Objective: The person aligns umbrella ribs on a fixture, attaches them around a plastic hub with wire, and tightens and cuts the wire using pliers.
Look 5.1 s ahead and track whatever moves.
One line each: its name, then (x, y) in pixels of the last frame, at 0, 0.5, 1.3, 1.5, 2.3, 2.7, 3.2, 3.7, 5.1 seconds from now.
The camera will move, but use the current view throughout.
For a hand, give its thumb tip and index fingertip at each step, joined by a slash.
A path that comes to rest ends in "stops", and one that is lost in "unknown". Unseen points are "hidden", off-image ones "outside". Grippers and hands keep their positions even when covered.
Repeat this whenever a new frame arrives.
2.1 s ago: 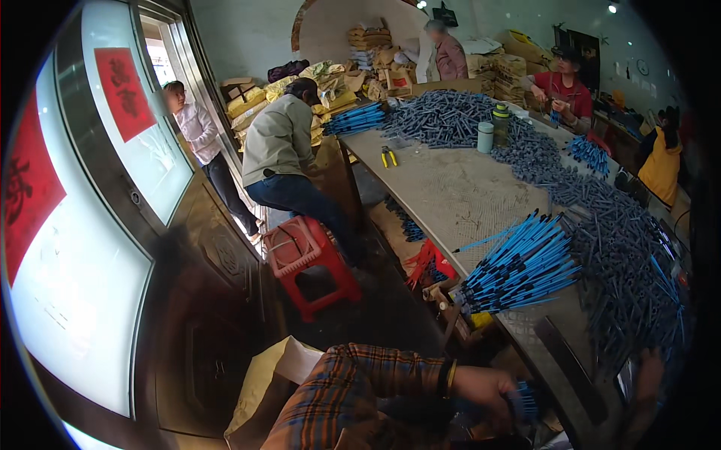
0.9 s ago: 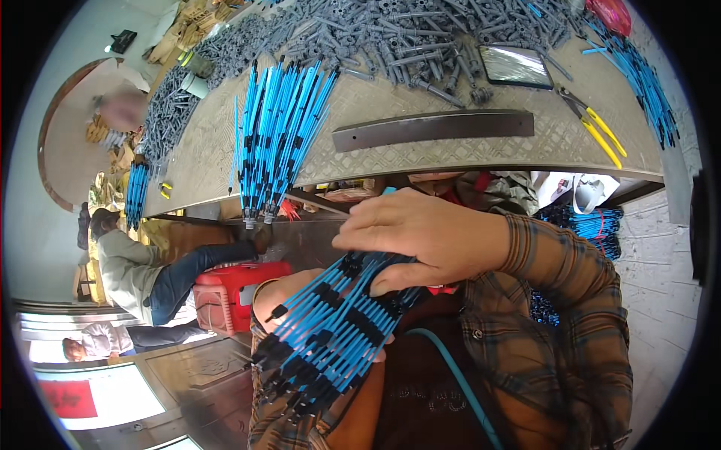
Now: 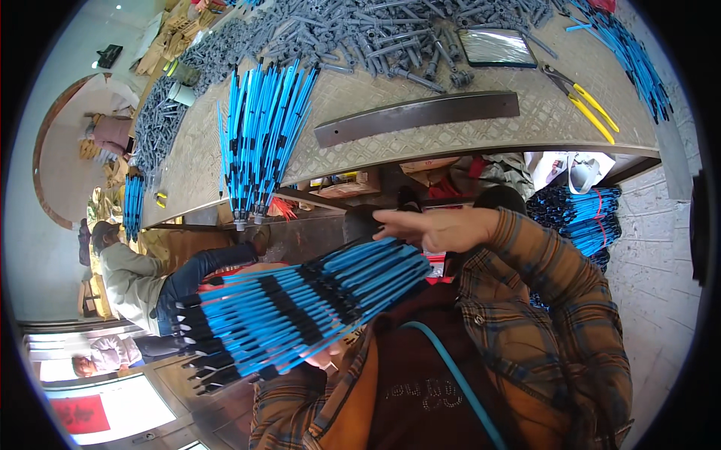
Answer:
bundle of blue umbrella ribs with black tips: (304, 309) (322, 301) (348, 112) (381, 106) (415, 112) (412, 106) (376, 100) (358, 101) (384, 133)
left hand: (321, 299)/(348, 328) (323, 277)/(352, 308) (362, 145)/(375, 116) (384, 129)/(394, 104) (407, 134)/(414, 107) (415, 127)/(419, 101) (393, 118)/(397, 98) (377, 116)/(380, 94) (401, 145)/(406, 122)
right hand: (413, 258)/(381, 224) (408, 281)/(363, 227) unknown

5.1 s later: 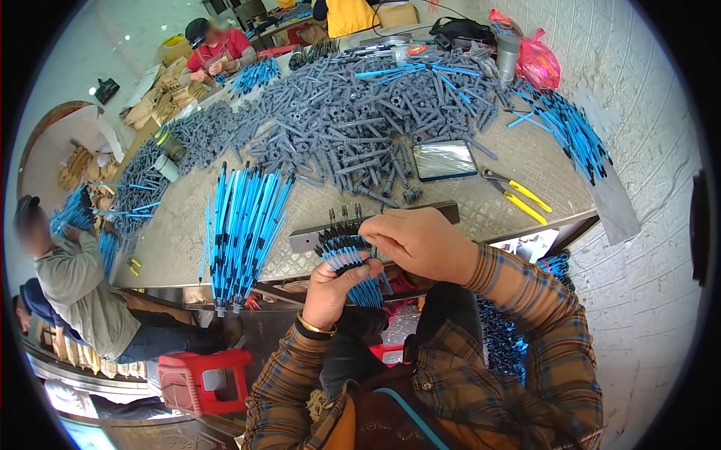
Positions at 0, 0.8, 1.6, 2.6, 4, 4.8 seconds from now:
short thin metal wire: hidden hidden hidden hidden (333, 245) (377, 237)
left hand: (363, 269)/(366, 253) (371, 268)/(373, 254) (378, 271)/(382, 259) (374, 279)/(380, 270) (367, 275)/(372, 266) (368, 276)/(375, 264)
right hand: (377, 243)/(370, 234) (388, 241)/(387, 233) (381, 248)/(383, 241) (367, 263)/(372, 255) (353, 253)/(353, 245) (400, 240)/(395, 232)

